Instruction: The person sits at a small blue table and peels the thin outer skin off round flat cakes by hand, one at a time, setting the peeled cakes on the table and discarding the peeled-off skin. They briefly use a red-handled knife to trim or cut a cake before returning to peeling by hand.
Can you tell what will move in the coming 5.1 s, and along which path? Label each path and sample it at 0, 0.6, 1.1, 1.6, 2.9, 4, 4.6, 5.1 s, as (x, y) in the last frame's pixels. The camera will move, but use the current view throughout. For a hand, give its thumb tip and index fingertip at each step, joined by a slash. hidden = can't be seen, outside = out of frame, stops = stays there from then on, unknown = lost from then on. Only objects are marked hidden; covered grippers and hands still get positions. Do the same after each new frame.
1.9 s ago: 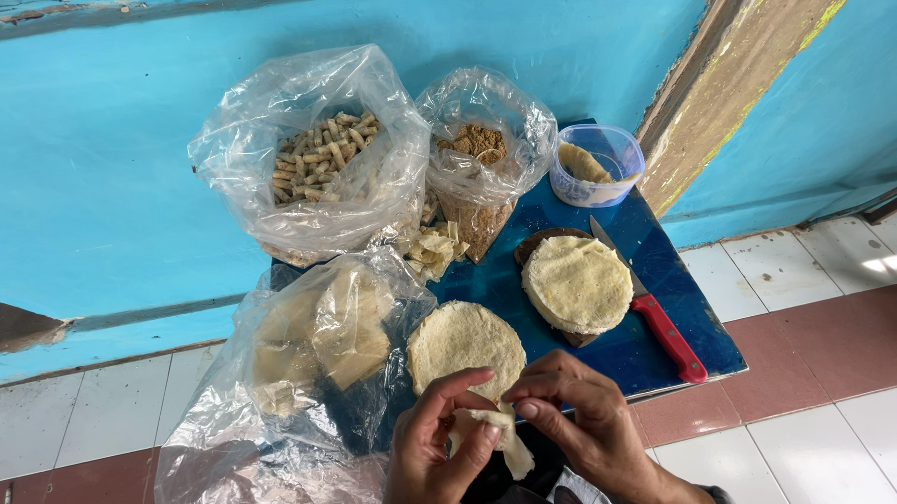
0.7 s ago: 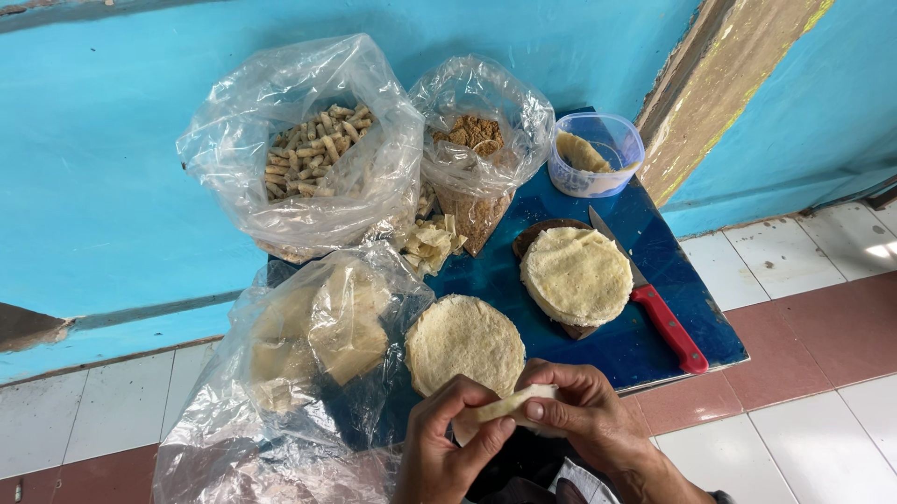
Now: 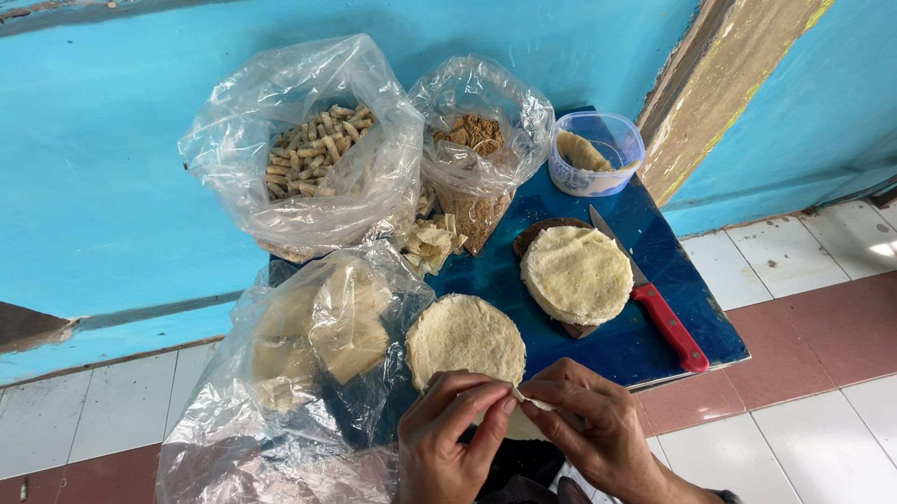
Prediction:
left hand: (513, 398)/(507, 384) (518, 410)/(509, 401) (507, 393)/(503, 390) (507, 388)/(499, 382) (517, 395)/(503, 387) (514, 406)/(498, 379) (508, 408)/(485, 405) (519, 406)/(492, 372)
right hand: (530, 412)/(523, 393) (537, 409)/(529, 410) (534, 405)/(528, 404) (529, 398)/(530, 390) (533, 400)/(528, 393) (548, 404)/(539, 399) (546, 406)/(546, 385) (534, 414)/(531, 387)

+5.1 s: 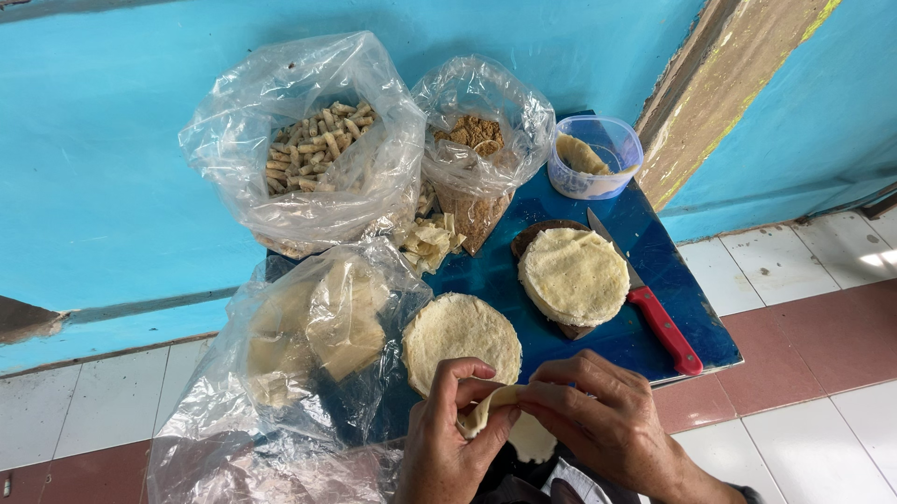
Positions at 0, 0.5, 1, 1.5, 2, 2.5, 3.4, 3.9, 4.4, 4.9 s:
thin pale round flat cake: (510, 414) (508, 430) (499, 427) (509, 410) (506, 420) (515, 445) (505, 423) (500, 419) (534, 407) (523, 407)
left hand: (514, 407)/(488, 372) (515, 425)/(506, 359) (506, 417)/(505, 395) (500, 408)/(513, 392) (502, 419)/(508, 405) (505, 426)/(506, 422) (488, 389)/(495, 376) (468, 380)/(476, 381) (529, 394)/(517, 380) (531, 414)/(519, 395)
right hand: (529, 415)/(527, 387) (526, 426)/(526, 399) (560, 413)/(553, 405) (525, 417)/(531, 389) (517, 413)/(522, 383) (518, 403)/(520, 401) (536, 408)/(526, 388) (547, 405)/(539, 401) (545, 394)/(542, 394) (551, 411)/(549, 410)

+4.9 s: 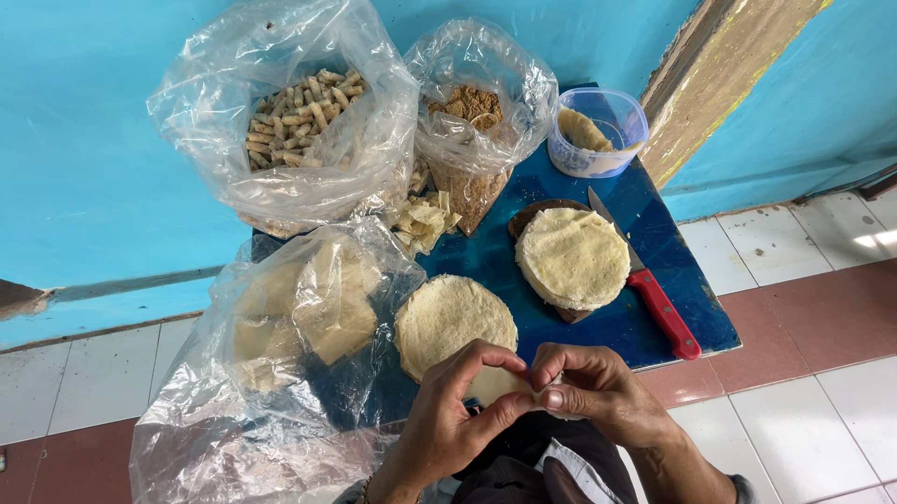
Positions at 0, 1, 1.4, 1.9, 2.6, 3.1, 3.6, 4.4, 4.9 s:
thin pale round flat cake: (519, 391) (536, 408) (526, 406) (520, 397) (531, 408) (544, 412) (548, 430) (560, 486) (558, 486)
left hand: (526, 399)/(515, 379) (516, 388)/(515, 381) (514, 383)/(507, 374) (505, 391)/(494, 380) (510, 390)/(502, 372) (521, 409)/(505, 404) (517, 432)/(504, 422) (527, 479)/(515, 469) (537, 499)/(513, 480)
right hand: (546, 394)/(544, 393) (541, 405)/(536, 393) (531, 402)/(525, 382) (524, 388)/(518, 381) (526, 399)/(526, 381) (540, 403)/(532, 405) (546, 430)/(537, 418) (548, 476)/(535, 454) (558, 464)/(542, 451)

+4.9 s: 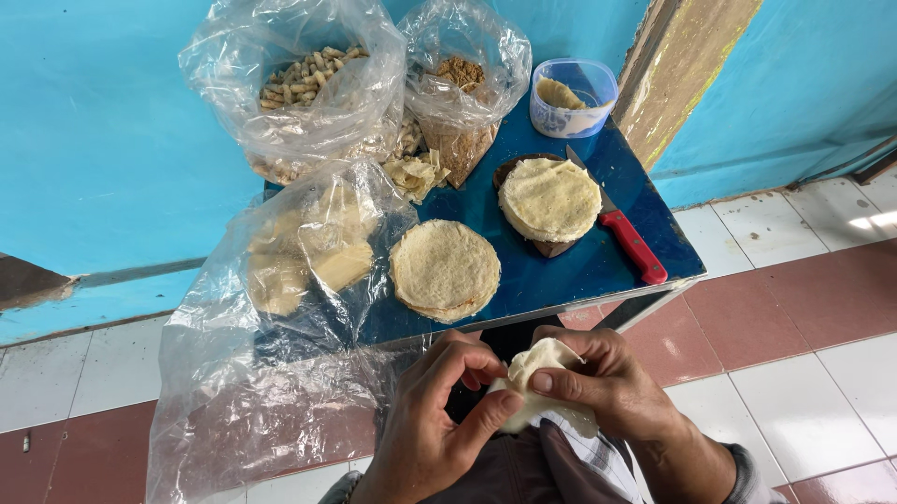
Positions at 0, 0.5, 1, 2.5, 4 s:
thin pale round flat cake: (537, 391) (532, 402) (514, 398) (482, 404) (493, 431)
left hand: (514, 390)/(494, 379) (503, 393)/(491, 389) (517, 405)/(500, 362) (499, 399)/(482, 356) (503, 444)/(511, 378)
right hand: (539, 379)/(525, 372) (545, 384)/(526, 377) (531, 389)/(527, 385) (516, 398)/(513, 373) (525, 430)/(521, 421)

